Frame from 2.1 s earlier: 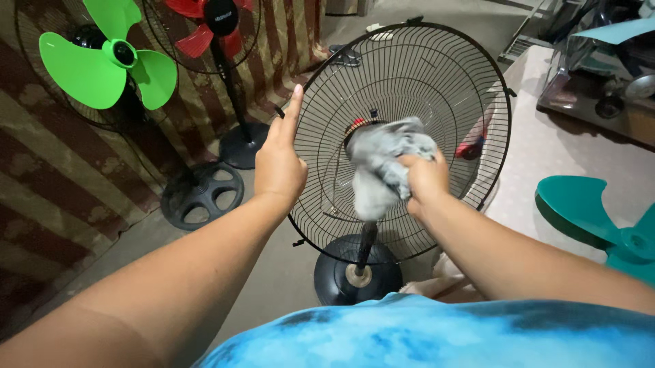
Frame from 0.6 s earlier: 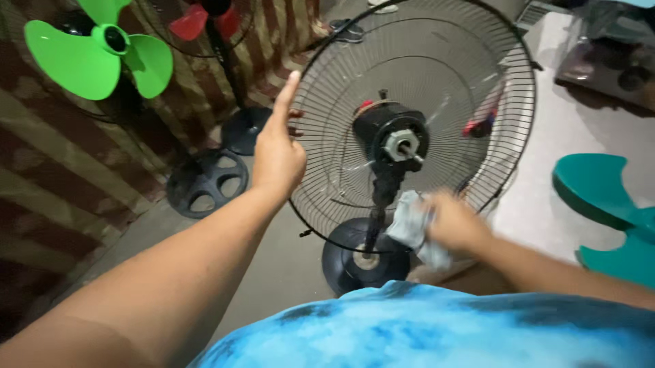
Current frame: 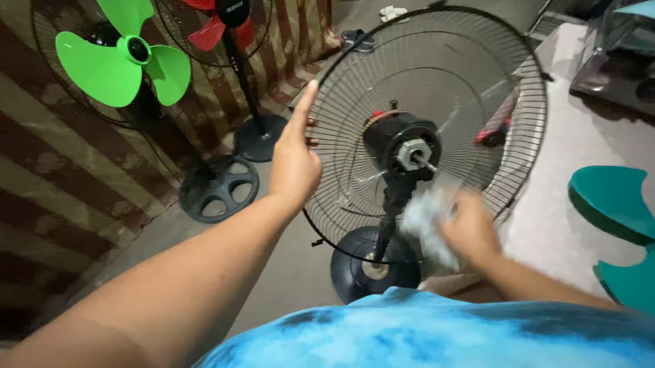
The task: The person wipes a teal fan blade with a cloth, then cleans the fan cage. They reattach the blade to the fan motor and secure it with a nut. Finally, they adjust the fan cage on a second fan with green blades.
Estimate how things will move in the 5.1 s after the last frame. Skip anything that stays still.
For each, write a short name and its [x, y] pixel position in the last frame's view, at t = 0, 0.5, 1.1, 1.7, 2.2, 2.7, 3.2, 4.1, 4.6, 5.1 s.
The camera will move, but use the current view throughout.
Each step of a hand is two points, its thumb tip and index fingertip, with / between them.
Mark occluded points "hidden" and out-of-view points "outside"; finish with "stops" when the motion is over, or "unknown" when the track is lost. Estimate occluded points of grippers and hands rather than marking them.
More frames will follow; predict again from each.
grey cloth: [430, 223] [415, 241] outside outside stops
teal fan blade: [643, 235] [643, 235] [643, 235] [643, 235] outside [604, 141] [460, 185] [488, 173] [467, 169] [474, 164]
black standing fan with wire cage: [412, 152] [408, 152] [424, 152] [424, 152] [424, 152] [424, 152] [424, 152] [424, 152] [423, 142] [423, 141]
left hand: [304, 153]/[313, 84] [294, 156]/[300, 84] [437, 141]/[452, 71] [549, 192]/[541, 172] [548, 180]/[537, 197] [518, 121]/[506, 119] [400, 94]/[400, 113] [357, 92]/[349, 66] [354, 93]/[357, 77] [352, 122]/[360, 73]
right hand: [432, 214]/[444, 204] [428, 259]/[426, 250] outside outside outside outside/[649, 179] [435, 217]/[490, 168] [477, 195]/[506, 158] [460, 190]/[486, 156] [464, 190]/[502, 162]

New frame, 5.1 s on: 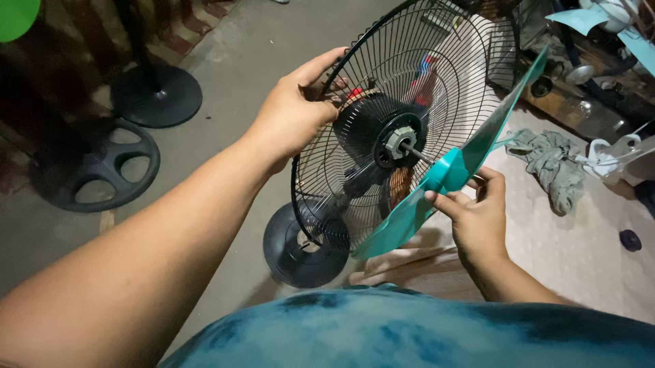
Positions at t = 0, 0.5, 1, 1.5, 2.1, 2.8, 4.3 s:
teal fan blade: [448, 172] [442, 169] [430, 161] [428, 151] [417, 154] [420, 146] [425, 157]
black standing fan with wire cage: [399, 141] [398, 144] [396, 141] [396, 137] [387, 137] [392, 135] [385, 126]
left hand: [335, 114]/[349, 51] [330, 115]/[354, 52] [327, 122]/[357, 57] [339, 126]/[355, 56] [352, 135]/[356, 60] [349, 126]/[354, 57] [286, 110]/[296, 112]
right hand: [434, 196]/[469, 170] [428, 198]/[468, 166] [412, 185]/[449, 146] [411, 167]/[446, 149] [417, 169]/[438, 151] [415, 165]/[436, 149] [401, 167]/[457, 108]

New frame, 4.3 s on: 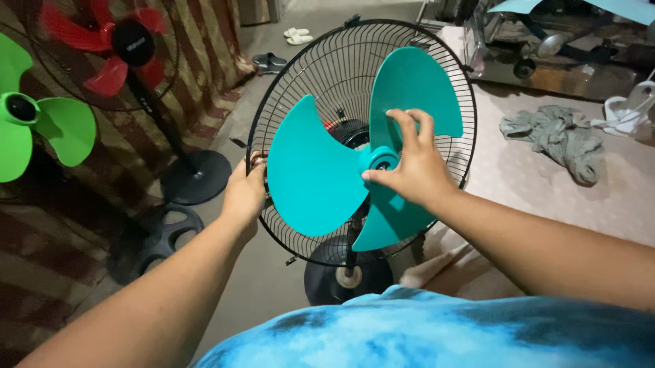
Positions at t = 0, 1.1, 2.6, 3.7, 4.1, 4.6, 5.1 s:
teal fan blade: [380, 163] [388, 156] [399, 167] stops
black standing fan with wire cage: [358, 146] [358, 150] [357, 160] [357, 160] [369, 158] stops
round black blade nut: hidden hidden hidden [433, 169] [424, 167] [419, 170] [418, 171]
left hand: [262, 161]/[272, 160] [278, 185]/[289, 150] [471, 196]/[457, 192] [283, 112]/[234, 76] [327, 94]/[322, 98] [365, 104]/[324, 52] [348, 117]/[327, 36]
right hand: [368, 177]/[396, 114] [373, 165]/[415, 123] [653, 170]/outside [397, 182]/[425, 161] [401, 179]/[427, 165] [413, 184]/[421, 166] [412, 177]/[422, 171]

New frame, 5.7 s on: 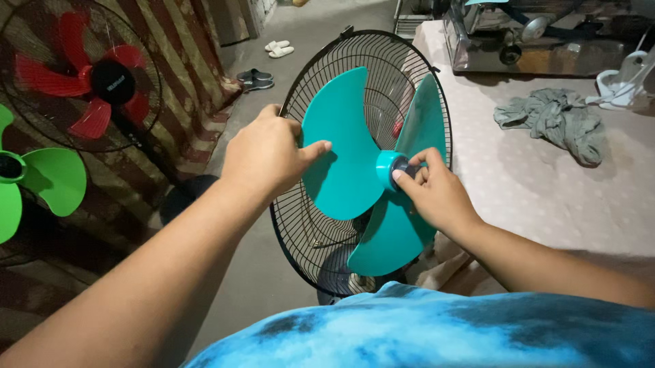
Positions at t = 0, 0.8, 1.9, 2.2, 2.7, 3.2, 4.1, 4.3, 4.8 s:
round black blade nut: [402, 172] [398, 173] [399, 181] [397, 179] [390, 177] [395, 176] [385, 178] [383, 175] [392, 176]
left hand: [330, 148]/[298, 141] [330, 153]/[302, 149] [323, 158]/[290, 150] [319, 160]/[284, 154] [319, 157]/[281, 150] [317, 155]/[281, 152] [320, 156]/[282, 153] [319, 156]/[282, 152] [322, 165]/[294, 107]
right hand: [397, 179]/[413, 168] [399, 168]/[412, 163] [393, 184]/[410, 174] [395, 176]/[410, 168] [388, 170]/[403, 172] [388, 173]/[404, 167] [388, 166]/[389, 175] [391, 161]/[387, 171] [393, 171]/[404, 171]

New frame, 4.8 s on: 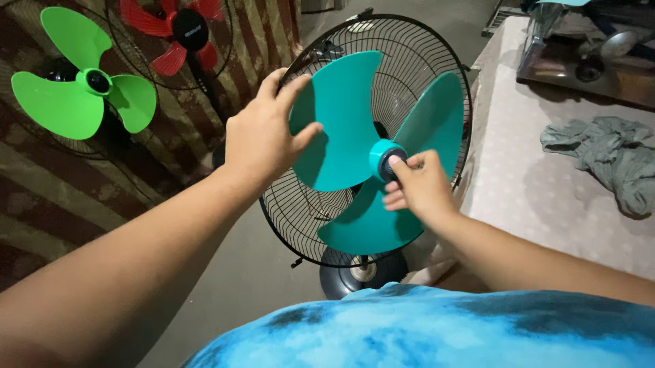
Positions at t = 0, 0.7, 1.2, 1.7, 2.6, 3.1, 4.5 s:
left hand: [318, 134]/[302, 77] [318, 148]/[299, 77] [318, 149]/[300, 77] [316, 149]/[299, 75] [318, 151]/[302, 77] [319, 147]/[298, 83] [321, 144]/[308, 80]
right hand: [394, 159]/[407, 162] [386, 159]/[401, 160] [384, 168]/[403, 153] [389, 181]/[391, 166] [384, 160]/[401, 158] [383, 166]/[402, 163] [384, 163]/[402, 158]

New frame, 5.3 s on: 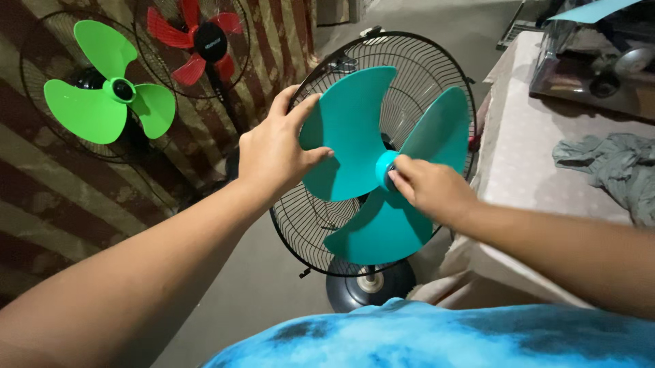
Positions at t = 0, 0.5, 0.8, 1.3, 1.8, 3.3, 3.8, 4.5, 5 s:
left hand: [329, 158]/[313, 97] [328, 165]/[316, 100] [328, 166]/[318, 100] [325, 153]/[311, 115] [324, 155]/[310, 119] [327, 151]/[314, 114] [327, 155]/[315, 111] stops
right hand: [392, 173]/[405, 169] [390, 181]/[411, 178] [393, 194]/[404, 177] [393, 182]/[412, 164] [400, 182]/[410, 172] [397, 187]/[412, 174] [402, 195]/[399, 185] [394, 180]/[406, 169] [397, 195]/[396, 186]

